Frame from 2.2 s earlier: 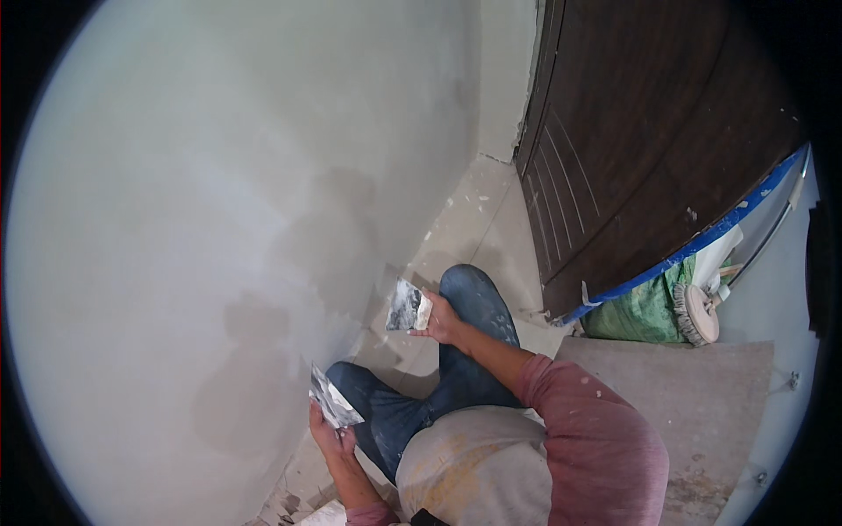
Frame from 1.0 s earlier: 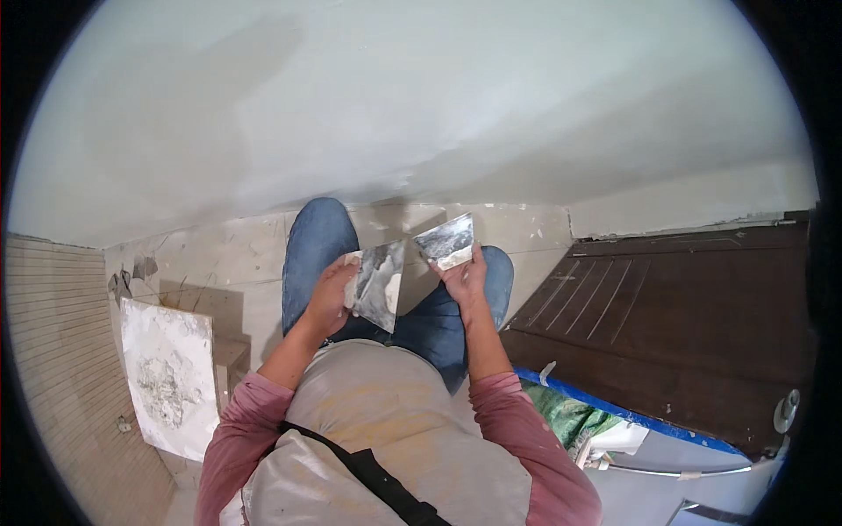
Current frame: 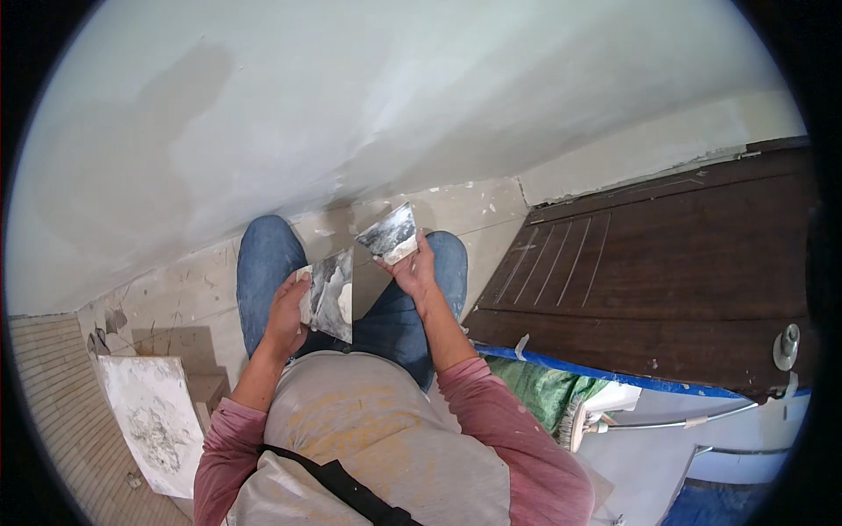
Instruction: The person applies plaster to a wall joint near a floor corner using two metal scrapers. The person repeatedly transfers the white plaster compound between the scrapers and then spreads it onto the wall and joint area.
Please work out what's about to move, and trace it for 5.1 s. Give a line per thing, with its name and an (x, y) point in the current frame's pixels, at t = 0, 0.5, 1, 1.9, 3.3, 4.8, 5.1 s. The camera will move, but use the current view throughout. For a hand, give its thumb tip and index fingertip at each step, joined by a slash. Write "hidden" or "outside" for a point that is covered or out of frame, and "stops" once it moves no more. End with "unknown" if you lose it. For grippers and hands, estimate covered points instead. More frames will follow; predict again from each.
wide metal scraper: (330, 295) (309, 253) (298, 239) (110, 56) (84, 58) (107, 47) (117, 39)
narrower plaster-stained metal scraper: (391, 234) (365, 251) (362, 237) (366, 234) (315, 223) (321, 199) (313, 181)
left hand: (308, 273)/(324, 267) (281, 250)/(289, 245) (272, 221)/(280, 220) unknown
right hand: (420, 228)/(397, 222) (399, 256)/(374, 241) (380, 247)/(375, 230) (399, 232)/(377, 223) (324, 212)/(320, 214) (310, 192)/(314, 191) (299, 195)/(310, 188)

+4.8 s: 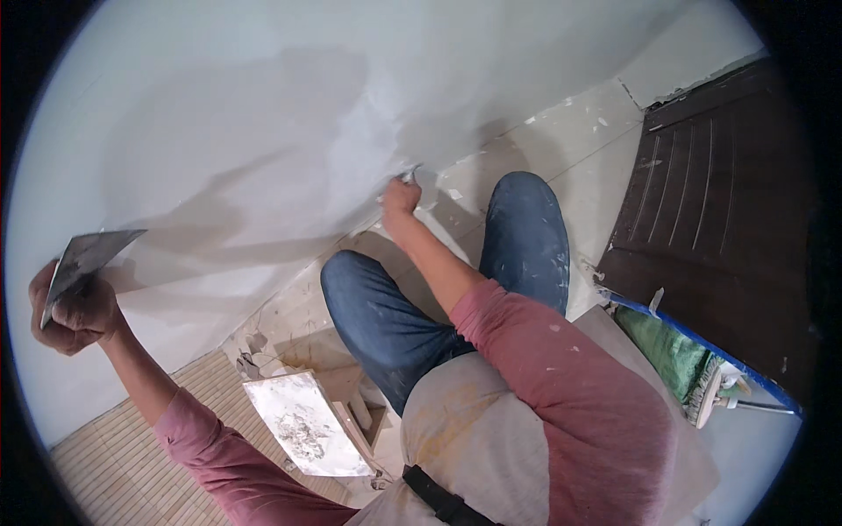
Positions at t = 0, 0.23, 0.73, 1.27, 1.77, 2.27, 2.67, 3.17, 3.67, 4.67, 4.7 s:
wide metal scraper: (89, 260) (90, 251) (86, 269) (92, 255) (93, 249) (86, 274) (87, 272) (80, 276) (92, 258) (105, 243) (103, 239)
narrower plaster-stained metal scraper: (407, 176) (379, 173) (419, 203) (415, 159) (406, 215) (414, 200) (411, 194) (412, 208) (403, 178) (366, 145) (371, 143)
left hand: (54, 304)/(49, 289) (53, 288)/(49, 282) (52, 304)/(50, 292) (52, 297)/(50, 283) (55, 297)/(52, 279) (53, 319)/(48, 300) (55, 321)/(53, 299) (50, 283)/(56, 271) (55, 310)/(53, 287) (67, 257)/(74, 260) (70, 257)/(77, 260)
right hand: (391, 174)/(397, 170) (370, 193)/(380, 180) (411, 217)/(417, 208) (393, 160)/(399, 154) (406, 209)/(409, 198) (405, 187)/(407, 191) (410, 180)/(407, 177) (398, 227)/(414, 214) (387, 173)/(391, 166) (396, 137)/(372, 112) (399, 141)/(380, 116)

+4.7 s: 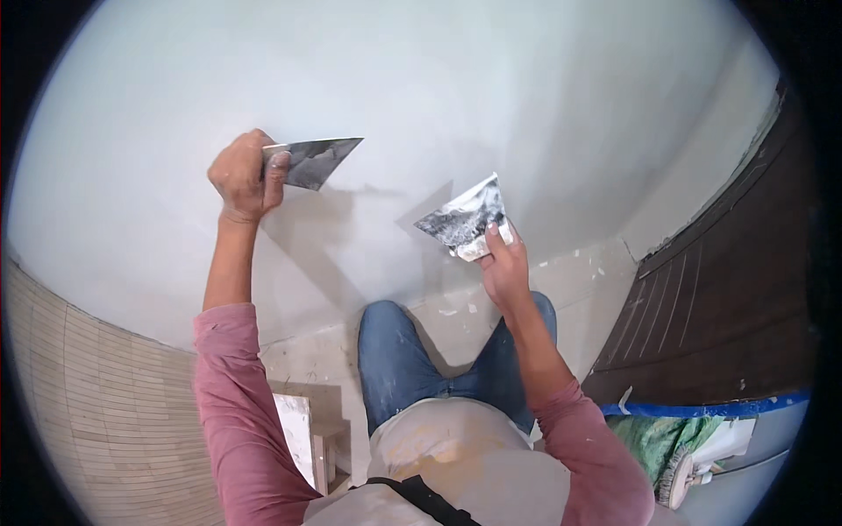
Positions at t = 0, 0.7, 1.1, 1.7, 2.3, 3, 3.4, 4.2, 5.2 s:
wide metal scraper: (312, 160) (402, 281) (439, 312) (378, 341) (353, 353) (357, 357) (354, 357) (359, 356) (315, 335)
narrower plaster-stained metal scraper: (468, 220) (458, 281) (472, 291) (476, 82) (452, 35) (317, 139) outside (349, 210) (365, 326)
left hand: (283, 144)/(271, 152) (378, 273)/(385, 265) (417, 288)/(424, 282) (356, 327)/(364, 318) (331, 343)/(338, 332) (333, 347)/(339, 337) (333, 346)/(339, 332) (334, 349)/(337, 335) (291, 352)/(290, 345)
right hand: (486, 222)/(476, 209) (477, 295)/(464, 277) (475, 281)/(463, 277) (489, 84)/(491, 83) (474, 36)/(475, 36) (342, 118)/(345, 106) outside (368, 203)/(365, 198) (377, 322)/(372, 313)

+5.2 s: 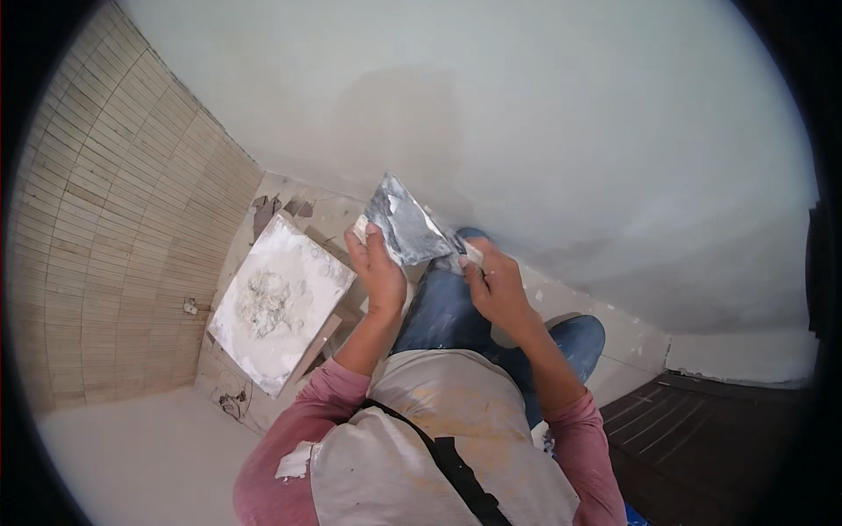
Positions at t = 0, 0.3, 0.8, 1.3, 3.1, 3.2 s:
wide metal scraper: (401, 225) (345, 227) (318, 284) (311, 294) (263, 376) (261, 376)
narrower plaster-stained metal scraper: (457, 250) (415, 252) (316, 220) (342, 274) (341, 302) (338, 304)
left hand: (368, 225)/(370, 218) (319, 234)/(320, 225) (291, 285)/(292, 273) (291, 287)/(295, 271) (245, 382)/(252, 371) (244, 382)/(252, 370)
right hand: (470, 255)/(470, 244) (446, 267)/(427, 247) (347, 232)/(325, 220) (339, 249)/(331, 247) (355, 294)/(360, 297) (354, 293)/(358, 297)

